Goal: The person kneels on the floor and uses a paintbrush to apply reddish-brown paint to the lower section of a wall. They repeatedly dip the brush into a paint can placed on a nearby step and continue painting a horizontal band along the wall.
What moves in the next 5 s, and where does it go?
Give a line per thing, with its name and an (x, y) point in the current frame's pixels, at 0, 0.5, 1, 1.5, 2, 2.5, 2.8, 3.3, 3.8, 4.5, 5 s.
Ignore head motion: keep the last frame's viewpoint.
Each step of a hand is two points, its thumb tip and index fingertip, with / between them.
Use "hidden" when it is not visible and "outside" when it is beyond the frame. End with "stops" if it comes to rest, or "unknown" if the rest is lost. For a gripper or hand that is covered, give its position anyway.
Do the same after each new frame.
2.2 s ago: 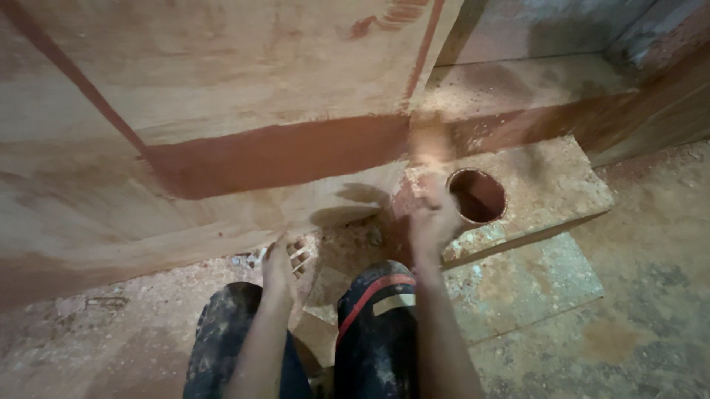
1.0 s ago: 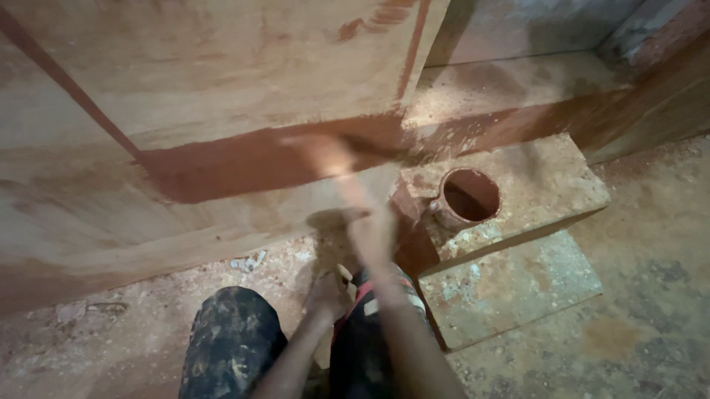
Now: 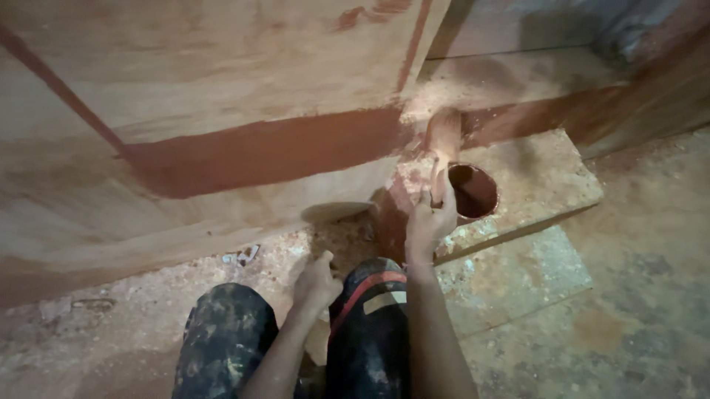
wooden-handled paintbrush: (442, 158) (250, 210) (425, 154) (279, 199) (401, 156) (339, 167) (378, 165) (93, 245) (431, 174) (513, 153) (487, 201)
left hand: (332, 279)/(331, 261) (340, 276)/(331, 252) (330, 269)/(325, 259) (333, 271)/(328, 258) (332, 268)/(325, 256) (312, 261)/(305, 253) (229, 232)/(223, 228) (108, 264)/(105, 269) (200, 228)/(195, 230) (383, 272)/(387, 266) (469, 239)/(445, 206)
right hand: (420, 191)/(437, 173) (300, 235)/(282, 214) (411, 190)/(422, 174) (314, 230)/(303, 212) (398, 191)/(408, 174) (344, 203)/(347, 187) (365, 196)/(375, 175) (153, 258)/(143, 233) (413, 210)/(423, 190) (538, 172)/(532, 159) (515, 213)/(513, 206)

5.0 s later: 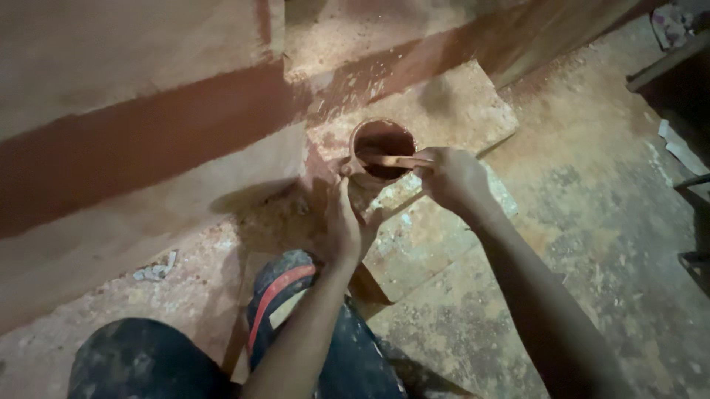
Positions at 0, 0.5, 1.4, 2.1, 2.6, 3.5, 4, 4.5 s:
wooden-handled paintbrush: (388, 161) (379, 157) (440, 142) (232, 165) (38, 221) outside outside outside
left hand: (379, 205)/(346, 174) (385, 216)/(345, 170) (315, 379)/(339, 320) outside outside outside outside/(2, 292) outside
right hand: (419, 169)/(416, 162) (396, 159)/(398, 149) (468, 127)/(465, 127) (272, 146)/(283, 146) (85, 217)/(76, 202) outside outside outside

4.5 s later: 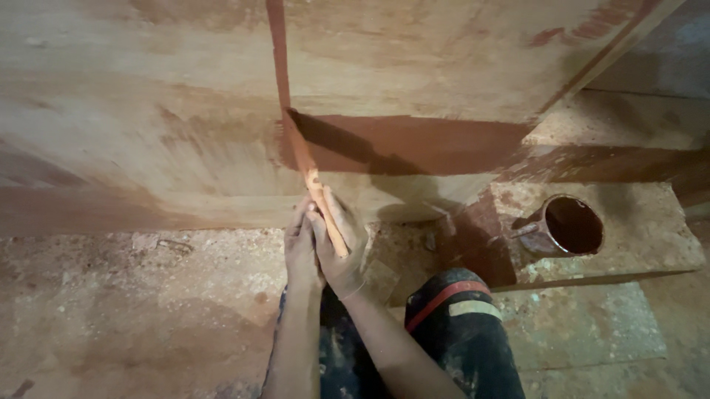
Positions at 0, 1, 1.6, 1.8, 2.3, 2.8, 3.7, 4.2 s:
wooden-handled paintbrush: (313, 181) (333, 181) (350, 186) (356, 187) (350, 187) (308, 181) (369, 184) (363, 186)
left hand: (309, 213)/(315, 195) (325, 214)/(331, 200) (338, 217)/(345, 202) (342, 217)/(349, 202) (334, 217)/(346, 202) (299, 216)/(310, 197) (350, 227)/(353, 205) (347, 225)/(354, 216)
right hand: (314, 214)/(327, 189) (331, 214)/(341, 192) (346, 216)/(356, 195) (348, 218)/(358, 195) (339, 216)/(348, 196) (302, 216)/(308, 197) (366, 212)/(372, 191) (364, 208)/(369, 191)

